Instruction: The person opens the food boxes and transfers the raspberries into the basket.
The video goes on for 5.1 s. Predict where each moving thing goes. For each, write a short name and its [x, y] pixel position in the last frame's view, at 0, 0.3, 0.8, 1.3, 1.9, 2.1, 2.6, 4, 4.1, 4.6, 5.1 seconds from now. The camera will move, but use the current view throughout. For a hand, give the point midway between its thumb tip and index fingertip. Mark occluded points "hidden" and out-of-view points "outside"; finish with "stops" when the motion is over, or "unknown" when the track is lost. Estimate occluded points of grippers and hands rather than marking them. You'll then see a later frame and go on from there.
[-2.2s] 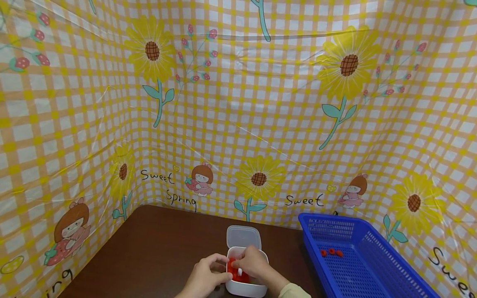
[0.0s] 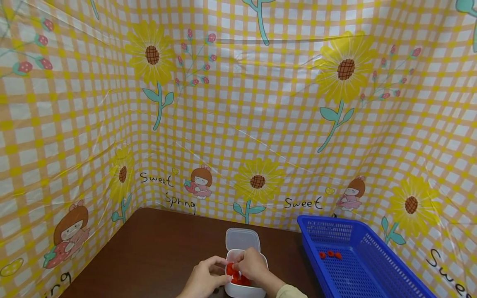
red raspberry: [231, 266] [232, 265] [240, 255] [254, 243] [279, 227] [293, 225] [315, 233] [335, 267] stops
right hand: [246, 265] [247, 264] [255, 254] [269, 243] [294, 228] [307, 226] [330, 234] [355, 249] [353, 247] [329, 235] [300, 233]

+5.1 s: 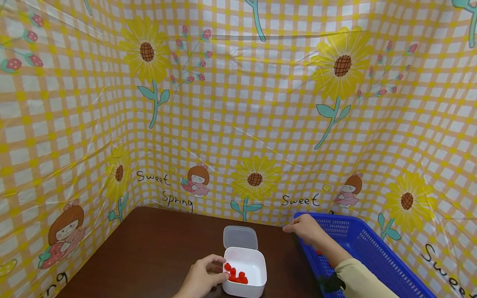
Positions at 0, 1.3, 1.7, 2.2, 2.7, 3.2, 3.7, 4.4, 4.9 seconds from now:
red raspberry: [227, 267] [227, 267] [227, 267] [227, 267] [227, 267] [228, 266] [228, 266] [229, 262] [237, 253]
right hand: [298, 230] [251, 244] [246, 250] [243, 260] [241, 265] [242, 265] [241, 265] [241, 260] [249, 253]

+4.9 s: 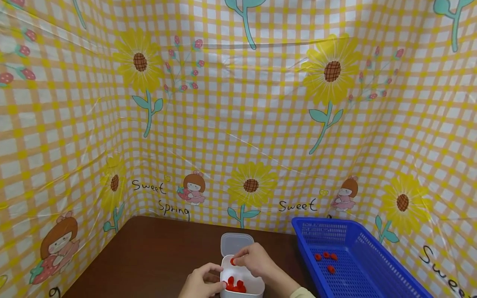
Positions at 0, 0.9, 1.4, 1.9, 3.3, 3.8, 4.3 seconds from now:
red raspberry: [233, 261] [260, 239] [280, 230] [297, 231] [331, 254] [323, 259] [323, 259]
right hand: [246, 260] [274, 237] [292, 229] [309, 229] [344, 251] [347, 246] [319, 232]

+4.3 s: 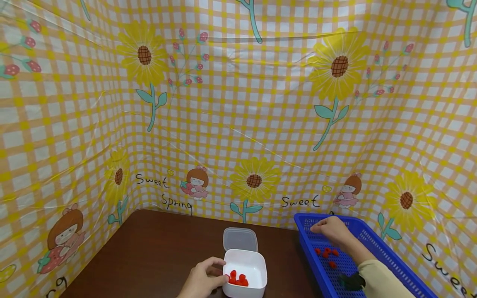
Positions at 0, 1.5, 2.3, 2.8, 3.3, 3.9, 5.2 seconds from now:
right hand: [322, 228] [264, 253] [261, 276] unknown

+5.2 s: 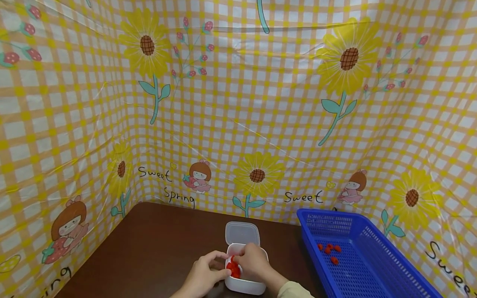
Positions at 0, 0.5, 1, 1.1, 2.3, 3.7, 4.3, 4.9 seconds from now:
red raspberry: [233, 259] [232, 260] [231, 260] [232, 260] [239, 251] [298, 220] [316, 226] [325, 243]
right hand: [247, 259] [246, 260] [247, 261] [247, 261] [254, 250] [311, 220] [331, 226] [340, 242]

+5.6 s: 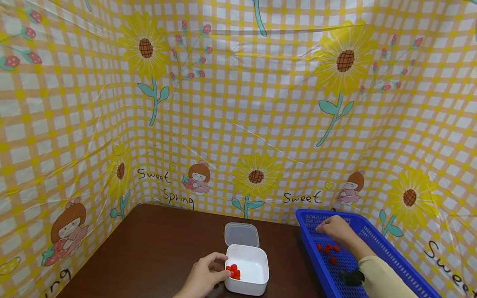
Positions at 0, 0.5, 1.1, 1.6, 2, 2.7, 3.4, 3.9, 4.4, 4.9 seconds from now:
right hand: [329, 230] [300, 224] [273, 235] [260, 243] [251, 249] [245, 260] [245, 265] [245, 267] [249, 264] [246, 264]

